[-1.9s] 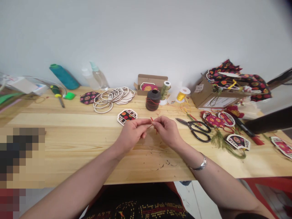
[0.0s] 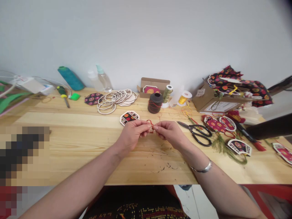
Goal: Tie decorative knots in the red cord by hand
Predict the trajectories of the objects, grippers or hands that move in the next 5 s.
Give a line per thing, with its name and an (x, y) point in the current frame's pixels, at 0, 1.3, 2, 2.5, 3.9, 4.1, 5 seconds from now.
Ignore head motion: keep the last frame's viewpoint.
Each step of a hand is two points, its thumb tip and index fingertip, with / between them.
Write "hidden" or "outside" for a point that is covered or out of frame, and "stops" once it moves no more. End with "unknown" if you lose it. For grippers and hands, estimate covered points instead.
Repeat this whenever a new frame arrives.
red knotting cord: (151, 124) (150, 126) (153, 124) (155, 124) (156, 127) (157, 126) (155, 124)
left hand: (153, 125)/(152, 127) (151, 124)/(152, 125) (154, 126)/(154, 128) (155, 126)/(155, 129) (154, 133)/(158, 131) (154, 133)/(159, 130) (155, 129)/(157, 128)
right hand: (153, 126)/(154, 131) (150, 139)/(148, 139) (152, 127)/(150, 124) (152, 126)/(153, 127) (156, 123)/(157, 127) (156, 122)/(158, 127) (153, 126)/(155, 130)

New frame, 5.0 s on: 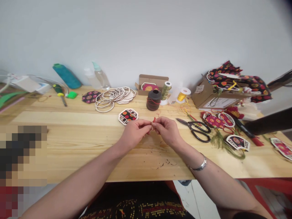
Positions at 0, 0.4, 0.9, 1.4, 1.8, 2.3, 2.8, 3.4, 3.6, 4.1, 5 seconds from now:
left hand: (154, 126)/(156, 125) (153, 125)/(155, 125) (154, 127)/(155, 127) (152, 123)/(151, 125) (150, 121)/(150, 123) (151, 121)/(151, 123) (151, 121)/(151, 122) (155, 126)/(155, 129) (154, 124)/(153, 127) stops
right hand: (152, 123)/(154, 127) (152, 123)/(154, 125) (152, 124)/(155, 125) (154, 120)/(154, 127) (155, 121)/(156, 125) (151, 130)/(149, 128) (155, 120)/(152, 125) (155, 119)/(155, 123) (155, 117)/(151, 124) (150, 123)/(149, 123) (152, 124)/(152, 125)

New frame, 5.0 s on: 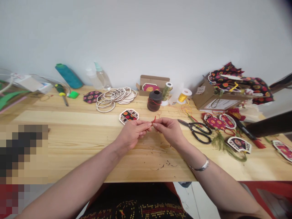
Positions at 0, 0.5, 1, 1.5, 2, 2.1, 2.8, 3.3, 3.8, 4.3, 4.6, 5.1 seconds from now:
left hand: (154, 124)/(152, 128) (154, 123)/(153, 127) (154, 124)/(154, 126) (153, 129)/(156, 130) (153, 129)/(157, 131) (153, 129)/(157, 131) (152, 125)/(152, 116) (154, 127)/(155, 129) (154, 126)/(153, 128) (154, 127)/(154, 128) (154, 127)/(153, 128) (153, 123)/(151, 125)

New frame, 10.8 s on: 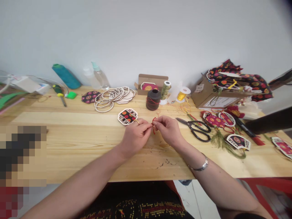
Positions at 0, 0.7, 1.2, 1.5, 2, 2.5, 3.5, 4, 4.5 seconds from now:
left hand: (151, 127)/(155, 126) (152, 129)/(156, 127) (147, 123)/(148, 117) (149, 127)/(152, 117) (152, 125)/(156, 123) (151, 126)/(153, 127) (150, 121)/(150, 125) stops
right hand: (153, 122)/(153, 124) (154, 122)/(154, 124) (155, 123)/(154, 125) (155, 123)/(154, 126) (154, 124)/(152, 127) (153, 124)/(152, 126) (156, 123)/(154, 127) (151, 127)/(150, 127) (150, 134)/(145, 129)

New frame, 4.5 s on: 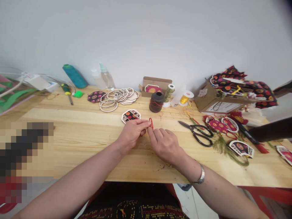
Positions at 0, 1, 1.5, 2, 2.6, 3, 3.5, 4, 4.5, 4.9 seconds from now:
right hand: (153, 135)/(148, 131) (152, 128)/(152, 124) (153, 126)/(151, 124) (154, 127)/(153, 127) (156, 126)/(154, 127) (156, 125)/(156, 128) stops

